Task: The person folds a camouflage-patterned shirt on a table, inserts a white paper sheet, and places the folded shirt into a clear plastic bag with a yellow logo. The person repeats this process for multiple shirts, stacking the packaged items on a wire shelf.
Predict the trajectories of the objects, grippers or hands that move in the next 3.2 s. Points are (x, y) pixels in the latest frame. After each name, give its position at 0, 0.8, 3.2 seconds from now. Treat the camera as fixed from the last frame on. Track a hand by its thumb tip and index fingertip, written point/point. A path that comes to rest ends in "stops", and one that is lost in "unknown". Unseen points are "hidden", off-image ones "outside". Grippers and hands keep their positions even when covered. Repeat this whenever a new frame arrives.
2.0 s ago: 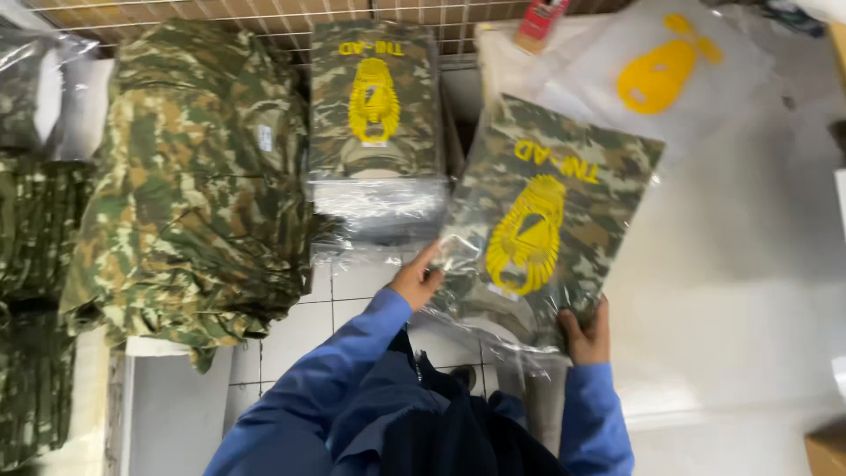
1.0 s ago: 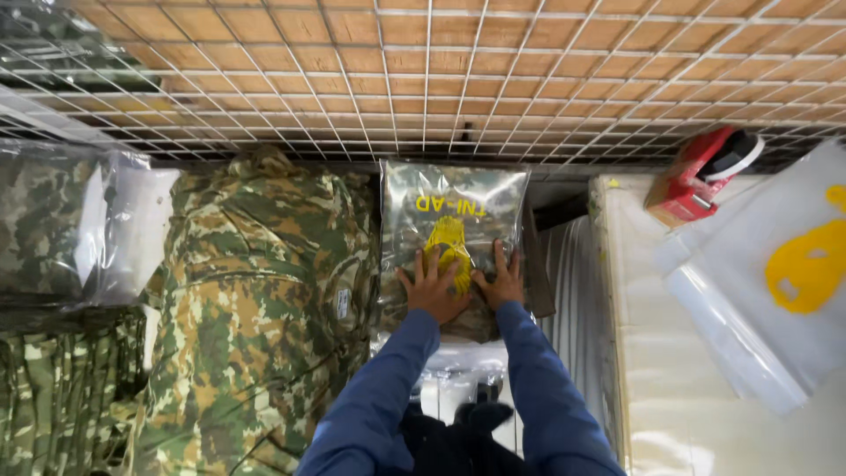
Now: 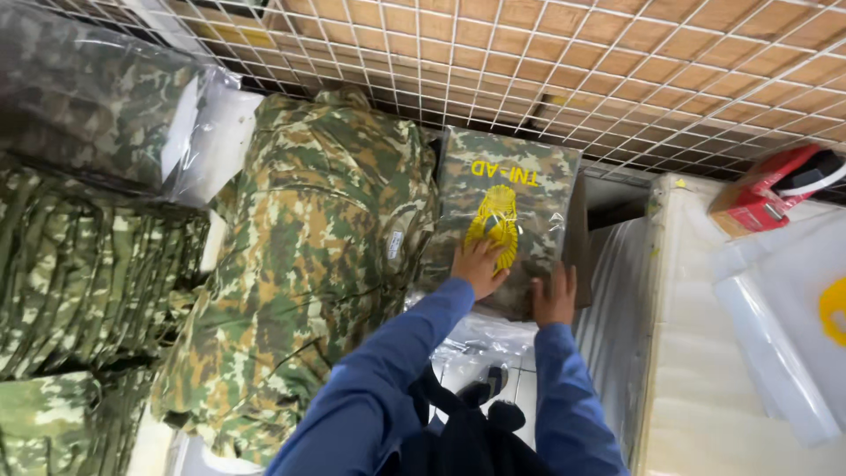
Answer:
bagged camouflage shirt with yellow logo: (500, 227) outside outside
camouflage T-shirt: (304, 271) (308, 231) outside
left hand: (510, 274)/(503, 249) (409, 263)/(413, 247) unknown
right hand: (536, 283)/(560, 262) outside outside

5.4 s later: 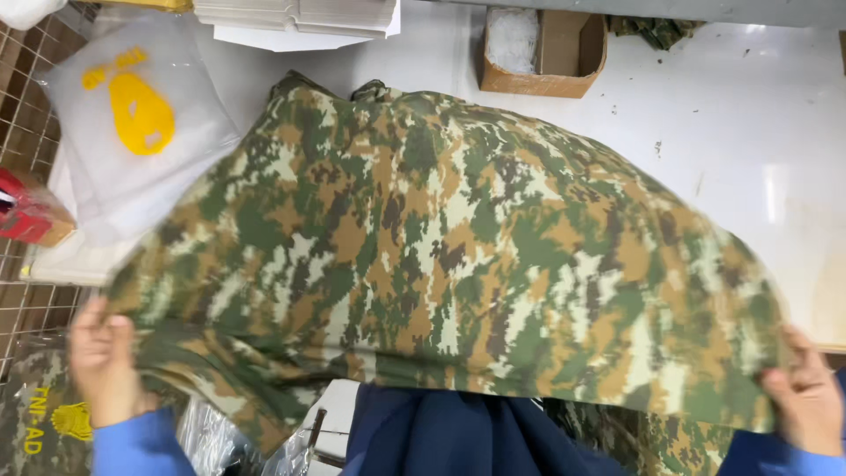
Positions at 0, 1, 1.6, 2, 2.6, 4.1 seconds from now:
camouflage T-shirt: (436, 258) (440, 252) (449, 202) (411, 192) stops
white paper insert sheet: hidden outside outside outside outside (361, 234)
left hand: (117, 322)/(94, 301) (326, 204)/(304, 173) (331, 156)/(300, 129) (309, 226)/(278, 203) (312, 247)/(281, 223) (291, 273)/(279, 255)
right hand: (751, 387)/(771, 347) (562, 205)/(582, 179) (556, 113)/(573, 91) (311, 11)/outside outside (437, 217)/(453, 205)

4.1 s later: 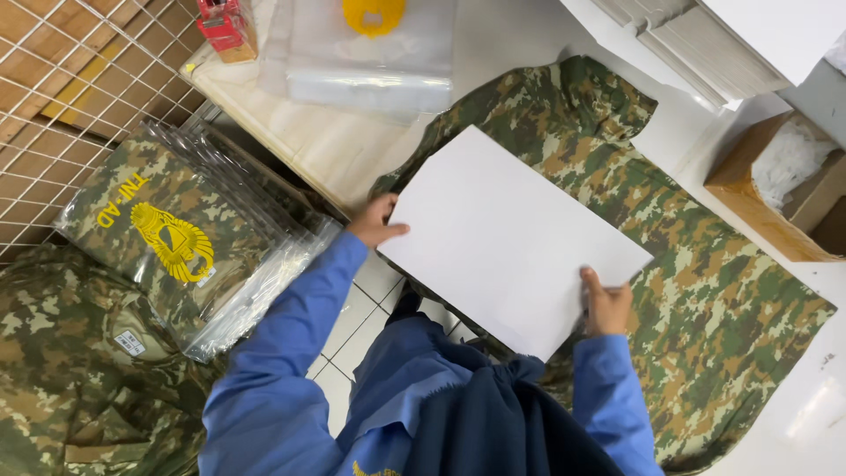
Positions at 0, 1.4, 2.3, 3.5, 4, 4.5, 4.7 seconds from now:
camouflage T-shirt: (648, 284) (678, 249) (604, 292) (633, 294) (616, 275) (601, 278) (607, 256)
white paper insert sheet: (509, 241) (497, 206) (482, 251) (484, 233) (461, 156) stops
left hand: (420, 229)/(416, 202) (473, 185)/(472, 147) (441, 175)/(446, 181) (478, 146)/(490, 140) (418, 267)/(392, 230) (425, 306)/(424, 301) (536, 183)/(510, 179)
right hand: (584, 271)/(604, 269) (564, 113)/(591, 111) (735, 282)/(739, 246) (518, 240)/(516, 224) (514, 267)/(491, 260) (523, 261)/(496, 257) (534, 263)/(527, 254)

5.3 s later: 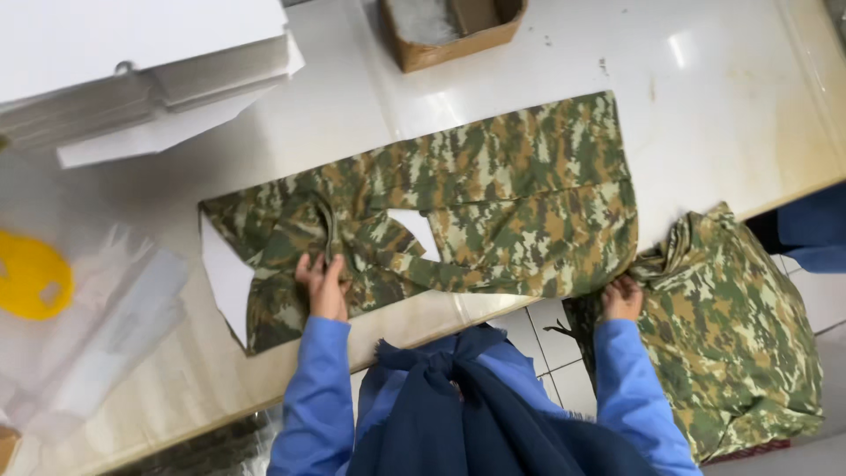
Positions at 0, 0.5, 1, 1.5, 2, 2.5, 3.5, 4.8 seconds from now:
camouflage T-shirt: (443, 218) (458, 216) (432, 220) (439, 210) (436, 213) (443, 223) (411, 206) (412, 206)
left hand: (343, 257)/(299, 253) (406, 279)/(393, 267) (346, 241)/(325, 222) (274, 259)/(267, 267) (275, 269)/(266, 267) (284, 287)/(271, 292) (284, 269)/(271, 265) (280, 275)/(260, 265)
right hand: (611, 279)/(635, 266) (677, 239)/(650, 236) (602, 170)/(609, 145) (287, 278)/(276, 267) (252, 259)/(266, 255) (401, 63)/(399, 53) (271, 266)/(256, 264) (291, 240)/(282, 236)

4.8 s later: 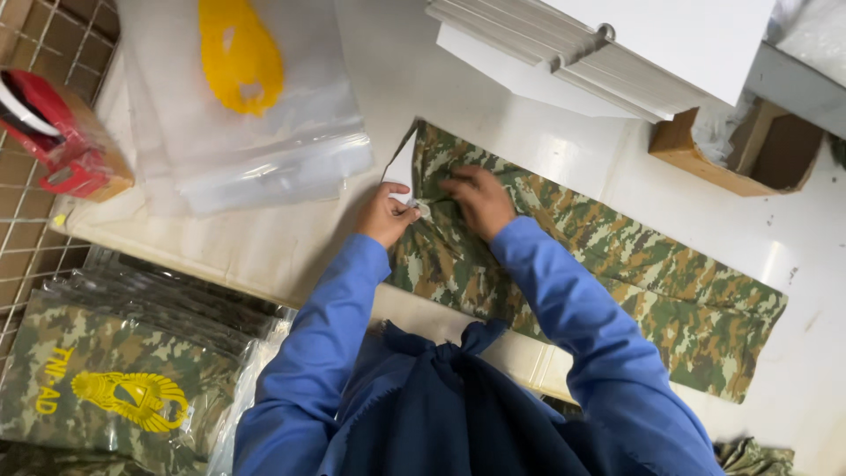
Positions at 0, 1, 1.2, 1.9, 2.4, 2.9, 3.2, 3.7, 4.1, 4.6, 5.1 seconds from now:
camouflage T-shirt: (588, 258) (610, 291) (628, 300) (509, 242) (523, 231) (529, 231) (530, 235) (513, 247) (790, 354) (568, 300) (573, 302)
white paper insert sheet: (400, 161) (400, 161) (444, 164) hidden hidden hidden (490, 141) (491, 143) hidden hidden hidden
left hand: (424, 218)/(412, 195) (557, 295)/(572, 269) (545, 321)/(573, 294) (426, 251)/(422, 242) (453, 143)/(448, 122) (458, 161)/(457, 149) (456, 148)/(441, 150) (462, 161)/(449, 142) (530, 308)/(506, 312) (546, 372)/(563, 345) (370, 196)/(367, 174)
right hand: (459, 199)/(458, 192) (740, 326)/(733, 326) (741, 290)/(706, 272) (559, 163)/(568, 165) (574, 159)/(585, 153) (567, 167)/(570, 150) (566, 154)/(564, 155) (552, 176)/(572, 159) (737, 269)/(729, 256) (641, 294)/(626, 284) (526, 289)/(536, 253)

